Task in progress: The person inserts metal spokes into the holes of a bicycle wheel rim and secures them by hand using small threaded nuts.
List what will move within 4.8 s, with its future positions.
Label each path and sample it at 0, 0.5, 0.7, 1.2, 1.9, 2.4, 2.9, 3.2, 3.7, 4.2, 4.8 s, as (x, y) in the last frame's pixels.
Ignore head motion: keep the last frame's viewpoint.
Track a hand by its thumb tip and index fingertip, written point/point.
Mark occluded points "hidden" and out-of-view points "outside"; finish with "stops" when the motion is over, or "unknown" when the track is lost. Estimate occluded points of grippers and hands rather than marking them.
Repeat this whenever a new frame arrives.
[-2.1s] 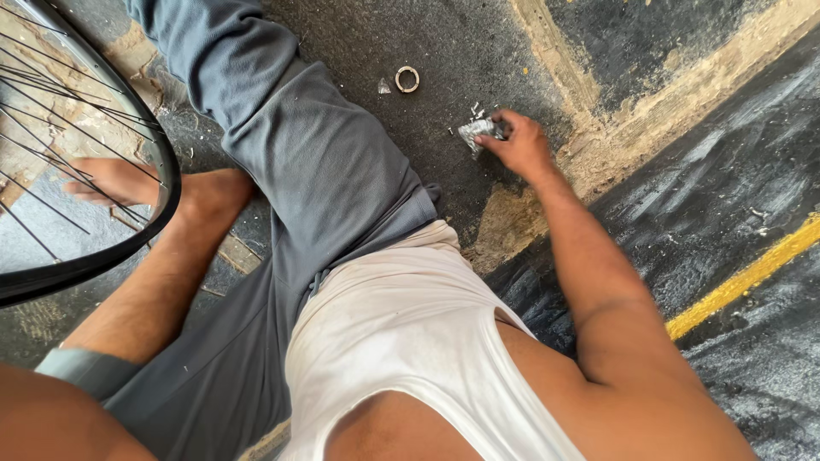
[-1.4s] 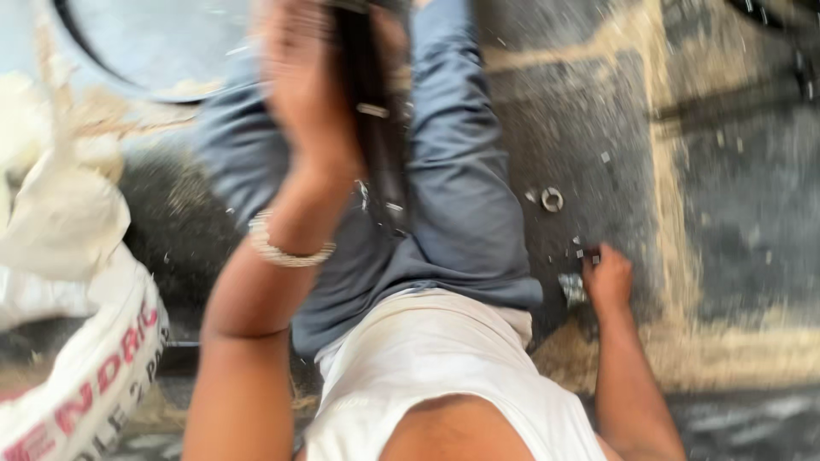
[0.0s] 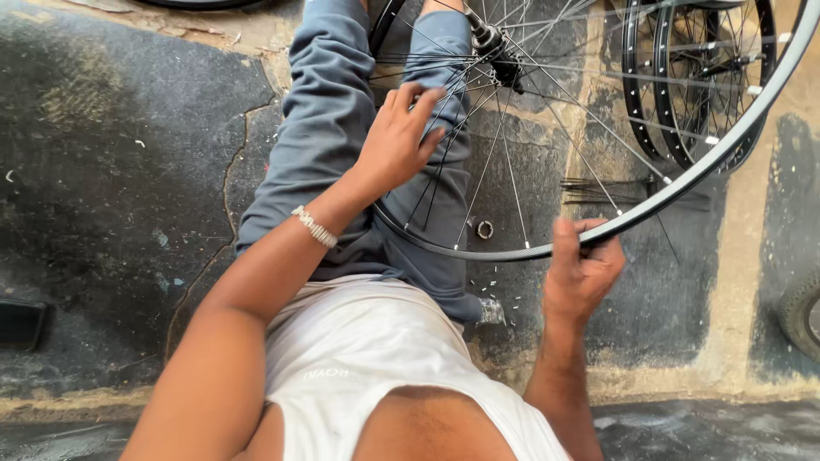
black spoked bicycle wheel: (551, 90) (514, 33) (501, 20) (492, 64) (498, 91) (504, 94) (501, 98) (498, 99) (508, 93) (510, 96) (494, 84)
left hand: (441, 130)/(442, 90) (410, 51)/(400, 43) (402, 38)/(390, 32) (424, 72)/(422, 80) (423, 88)/(417, 87) (421, 76)/(412, 79) (412, 106)/(402, 75) (411, 110)/(413, 108) (431, 121)/(427, 116) (442, 104)/(434, 109) (422, 77)/(410, 54)
right hand: (577, 221)/(569, 234) (550, 130)/(556, 158) (570, 102)/(573, 126) (564, 124)/(568, 147) (485, 227)/(498, 243) (484, 231)/(499, 247) (486, 226)/(501, 243) (487, 218)/(504, 234) (527, 172)/(533, 197) (550, 153)/(553, 177) (509, 151)/(519, 178)

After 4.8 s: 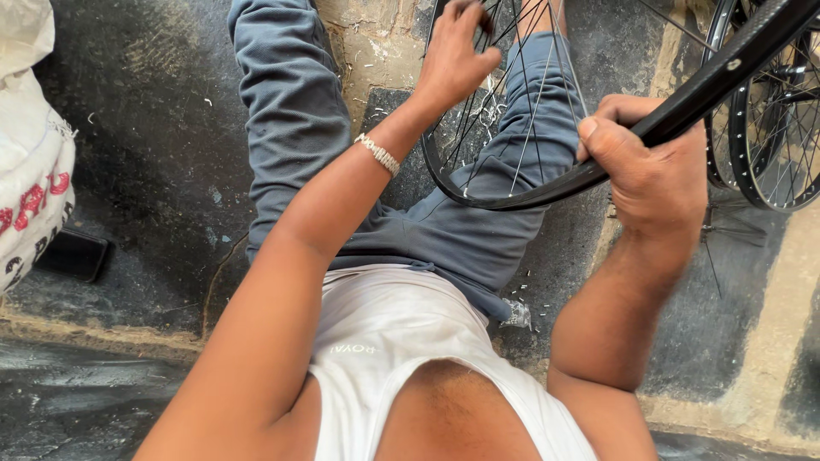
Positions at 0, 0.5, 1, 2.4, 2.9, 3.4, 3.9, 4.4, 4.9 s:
black spoked bicycle wheel: (570, 64) (568, 67) (571, 66) (573, 68) (573, 79) (571, 87) (570, 83) (575, 77) (580, 70)
left hand: (488, 53)/(480, 27) (486, 14)/(466, 13) (483, 6)/(471, 14) unknown
right hand: (587, 124)/(588, 155) (567, 128)/(568, 160) (566, 140)/(566, 170) (590, 133)/(582, 169) (596, 134)/(588, 173) (590, 133)/(581, 171) (589, 134)/(581, 172) (596, 136)/(586, 172) (595, 136)/(589, 169)

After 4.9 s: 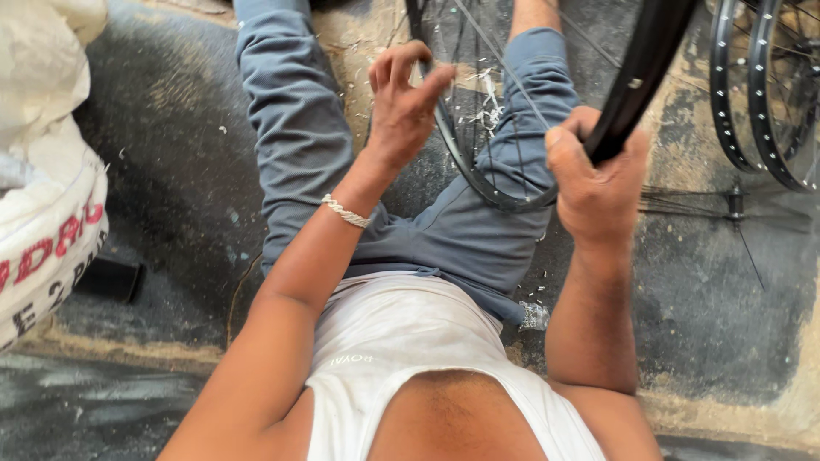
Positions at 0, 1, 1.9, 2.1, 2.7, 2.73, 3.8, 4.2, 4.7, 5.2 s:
black spoked bicycle wheel: (538, 70) (554, 75) (547, 84) (541, 95) (541, 93) (540, 93) (528, 66) (525, 59) (515, 65) (521, 72)
small silver spoke nut: hidden hidden hidden (573, 231) (600, 222) (599, 224) (525, 206) (528, 207) hidden hidden
left hand: (444, 79)/(453, 70) (545, 178)/(555, 175) (462, 207)/(476, 210) (492, 182)/(505, 187) (519, 169)/(539, 179) (518, 169)/(536, 178) (514, 179)/(539, 183) (518, 179)/(540, 185) (513, 180)/(544, 180) (546, 193)/(574, 186)
right hand: (557, 133)/(555, 166) (566, 226)/(558, 217) (554, 233)/(542, 221) (577, 233)/(570, 218) (613, 225)/(604, 224) (611, 228)/(604, 226) (521, 216)/(545, 198) (525, 215)/(549, 199) (508, 208)/(523, 183) (543, 218)/(564, 205)

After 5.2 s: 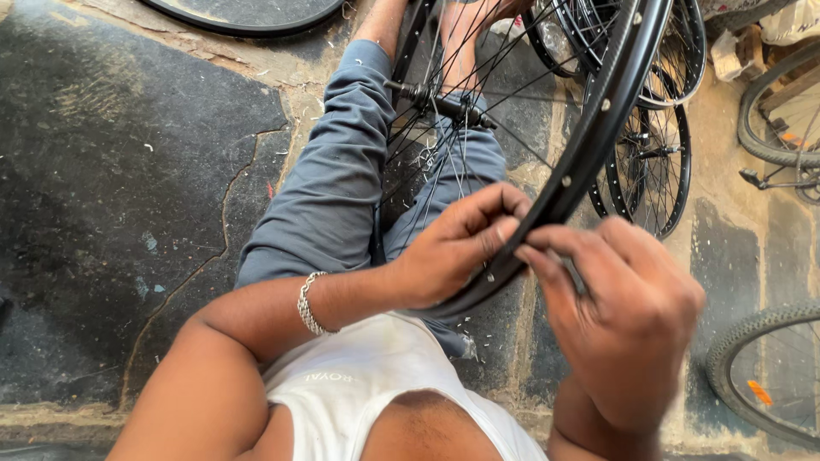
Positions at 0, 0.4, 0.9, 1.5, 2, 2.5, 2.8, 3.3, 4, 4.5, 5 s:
black spoked bicycle wheel: (500, 128) (508, 134) (505, 132) (510, 132) (514, 135) (515, 137) (519, 134) (514, 135) (519, 136) (516, 136) (506, 131)
small silver spoke nut: hidden hidden hidden (540, 238) hidden hidden hidden hidden (545, 235) (533, 222) (530, 194)
left hand: (513, 222)/(529, 218) (516, 240)/(527, 239) (514, 231)/(532, 228) (529, 224)/(541, 228) (527, 228)/(545, 223) (531, 225)/(535, 234) (525, 225)/(547, 215) (534, 214)/(539, 226) (537, 217)/(547, 229) (527, 208)/(540, 213) (519, 191)/(533, 189)
right hand: (520, 240)/(539, 230) (536, 254)/(547, 244) (533, 237)/(549, 235) (538, 240)/(560, 230) (539, 239)/(562, 239) (542, 247)/(566, 242) (544, 237)/(566, 236) (544, 238)/(564, 237) (539, 241)/(565, 230) (593, 236)/(596, 232) (487, 324)/(481, 313)

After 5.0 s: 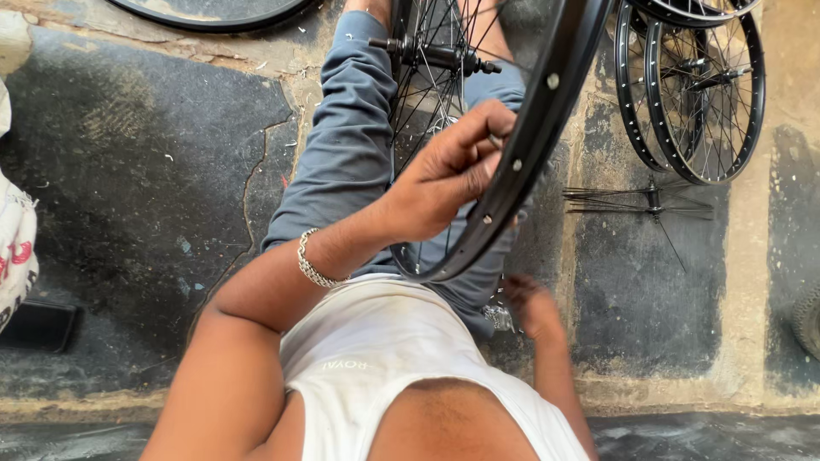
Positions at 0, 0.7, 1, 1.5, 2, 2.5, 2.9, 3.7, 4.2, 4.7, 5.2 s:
small silver spoke nut: (516, 164) (507, 153) (545, 149) (531, 162) (524, 150) (526, 165) (529, 165) (530, 165) (532, 161) (535, 162) hidden
small silver spoke nut: hidden hidden hidden hidden hidden (522, 242) (500, 235) (490, 236) (491, 233) (491, 235) hidden
left hand: (499, 163)/(523, 157) (477, 169)/(478, 137) (492, 190)/(481, 173) (485, 198)/(493, 175) (468, 216)/(483, 210) (478, 220)/(500, 216) (478, 221)/(497, 218) (476, 220)/(501, 217) (478, 217)/(505, 214) stops
right hand: (515, 294)/(508, 284) (470, 228)/(472, 209) (504, 221)/(501, 206) (512, 264)/(509, 248) (541, 258)/(532, 232) (524, 247)/(544, 239) (496, 244)/(516, 234) (493, 239)/(505, 227) (490, 235)/(507, 225) (493, 239)/(508, 227) (489, 235)/(500, 222)

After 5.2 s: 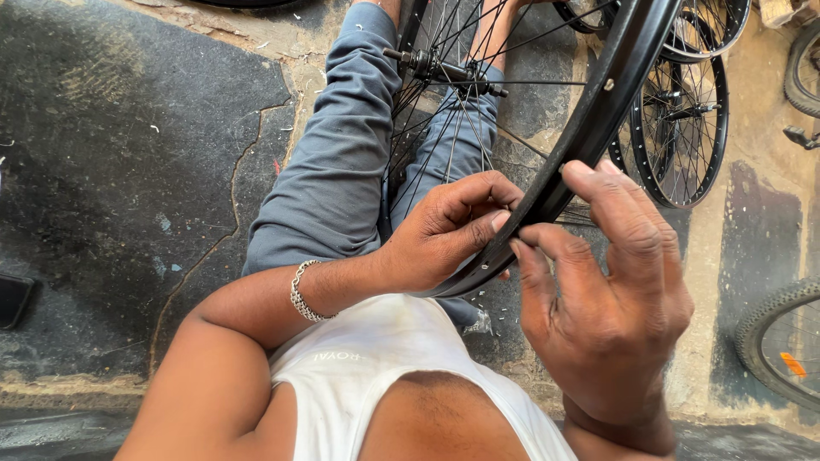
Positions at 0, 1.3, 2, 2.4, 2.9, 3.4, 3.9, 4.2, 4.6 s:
black spoked bicycle wheel: (500, 102) (492, 103) (485, 107) (486, 109) (488, 108) (483, 108) (485, 109) (484, 109) (487, 102)
small silver spoke nut: hidden (567, 169) (559, 175) (556, 178) (558, 174) (555, 178) (552, 185) (551, 184) (554, 168)
left hand: (505, 219)/(527, 216) (503, 218)/(516, 221) (498, 222)/(510, 224) (500, 226)/(508, 224) (501, 225)/(510, 227) (500, 228)/(512, 229) (499, 232)/(510, 231) (498, 231)/(508, 231) (495, 224)/(507, 223)
right hand: (518, 240)/(533, 228) (516, 227)/(535, 223) (494, 240)/(528, 234) (491, 245)/(527, 234) (503, 237)/(523, 232) (506, 240)/(518, 231) (504, 250)/(514, 234) (508, 253)/(512, 235) (509, 238)/(517, 222)

